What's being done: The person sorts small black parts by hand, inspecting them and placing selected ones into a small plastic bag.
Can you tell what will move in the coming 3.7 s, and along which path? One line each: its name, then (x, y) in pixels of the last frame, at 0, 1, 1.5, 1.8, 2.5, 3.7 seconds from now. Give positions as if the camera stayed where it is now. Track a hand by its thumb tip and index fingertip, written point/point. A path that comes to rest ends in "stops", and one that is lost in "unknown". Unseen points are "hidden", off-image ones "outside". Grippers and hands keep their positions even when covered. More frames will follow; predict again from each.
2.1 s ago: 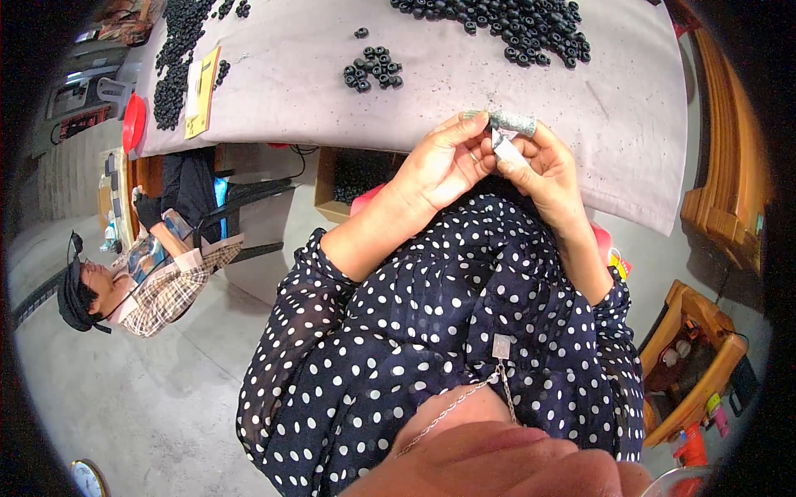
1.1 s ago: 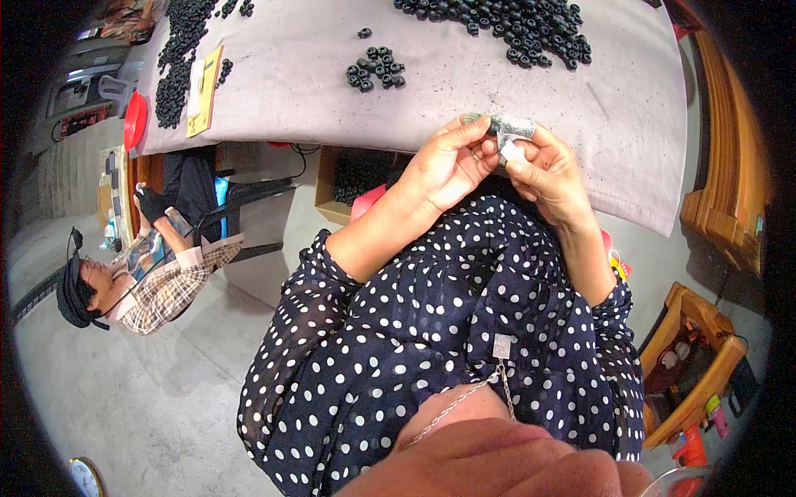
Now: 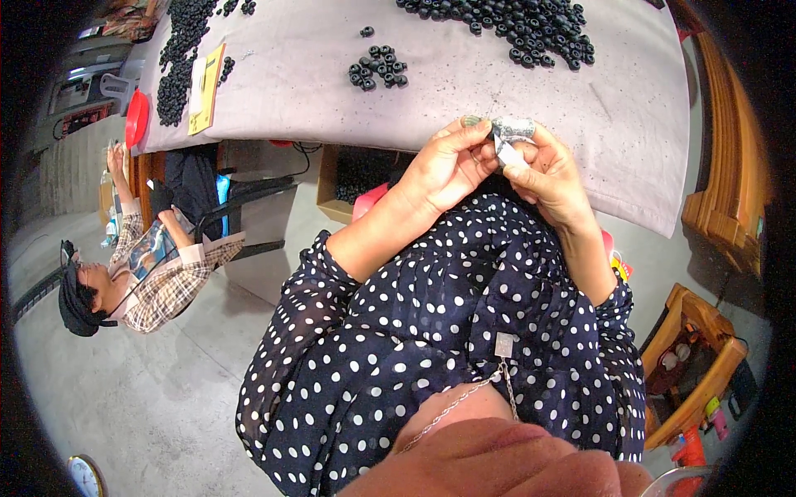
small white-handled trimming blade: (509, 154) (505, 155) (514, 149) (522, 139) (530, 132) (528, 126)
small black rubber ring: (493, 132) (491, 133) (495, 137) hidden hidden (413, 92)
small black rubber ring: (367, 31) (367, 31) (367, 31) (367, 31) hidden (510, 104)
left hand: (481, 123)/(486, 129) (475, 124)/(482, 132) (481, 129)/(483, 129) (431, 83)/(431, 74) (457, 45)/(450, 35) (501, 94)/(518, 96)
right hand: (508, 162)/(502, 130) (506, 167)/(500, 133) (513, 157)/(505, 134) (518, 152)/(511, 124) (529, 142)/(523, 121) (533, 133)/(532, 124)

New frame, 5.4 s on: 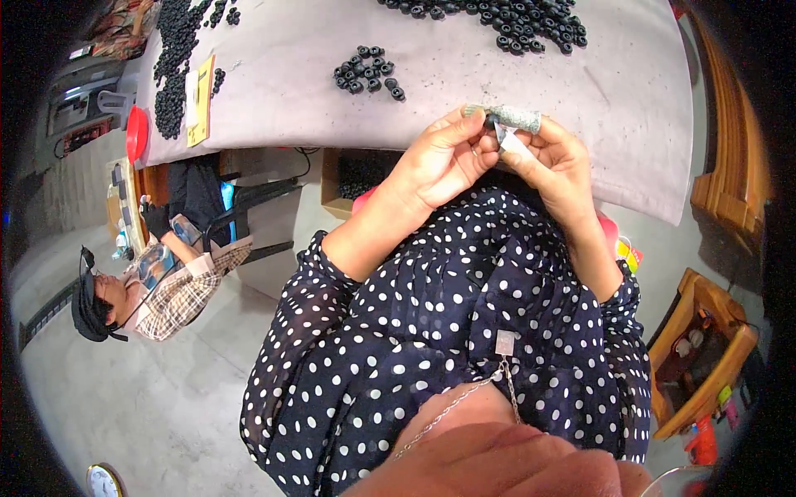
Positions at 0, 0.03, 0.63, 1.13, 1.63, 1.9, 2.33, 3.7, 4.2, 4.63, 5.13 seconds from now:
small white-handled trimming blade: (511, 143) (510, 143) (512, 153) (510, 157) (508, 157) (507, 155) (508, 147) (506, 144) (508, 147) (516, 133) (557, 115)
left hand: (473, 111)/(483, 115) (473, 112)/(482, 116) (470, 124)/(485, 112) (470, 121)/(478, 114) (470, 125)/(476, 119) (469, 125)/(479, 116) (474, 126)/(482, 120) (472, 122)/(484, 114) (470, 124)/(481, 118) (376, 89)/(371, 79) (514, 45)/(511, 32)
right hand: (510, 150)/(502, 120) (509, 150)/(500, 120) (504, 162)/(500, 124) (501, 166)/(497, 129) (501, 165)/(495, 130) (501, 164)/(493, 129) (508, 156)/(496, 130) (505, 152)/(495, 128) (505, 156)/(495, 129) (513, 145)/(506, 115) (552, 121)/(547, 97)

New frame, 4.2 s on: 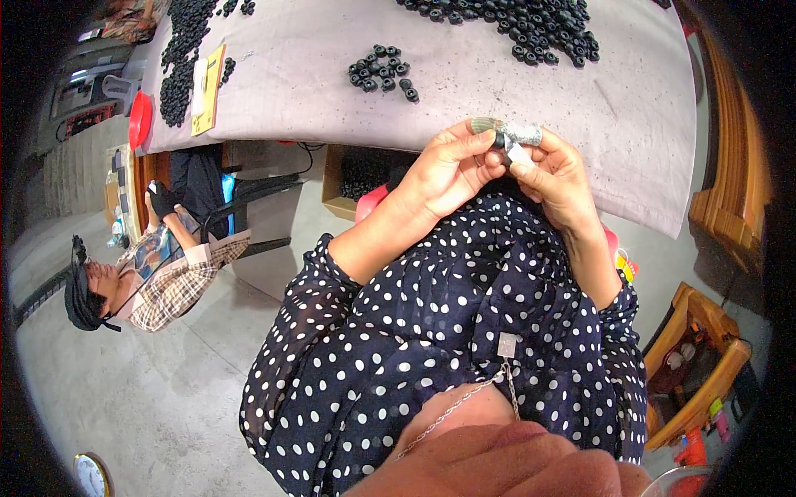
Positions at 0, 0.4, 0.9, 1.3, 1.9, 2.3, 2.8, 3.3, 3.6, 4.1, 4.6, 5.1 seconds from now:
small white-handled trimming blade: (517, 154) (526, 141) (565, 126) (566, 126) (520, 154) (521, 155) (524, 154) (521, 158) stops
small black rubber ring: hidden hidden hidden (505, 63) (504, 124) (507, 128) (506, 137) (502, 135) (501, 132) (501, 135) (499, 130) (494, 133)
left hand: (482, 129)/(493, 124) (389, 89)/(385, 78) (528, 55)/(526, 43) (519, 78)/(520, 72) (484, 112)/(499, 118) (491, 116)/(501, 122) (489, 125)/(494, 128) (484, 121)/(493, 132) (484, 121)/(489, 133) (482, 120)/(491, 131) stops
right hand: (515, 163)/(506, 136) (522, 153)/(517, 123) (560, 131)/(557, 108) (560, 134)/(557, 108) (516, 164)/(513, 130) (517, 165)/(513, 129) (520, 165)/(514, 133) (518, 170)/(516, 137) (513, 172)/(510, 139) stops

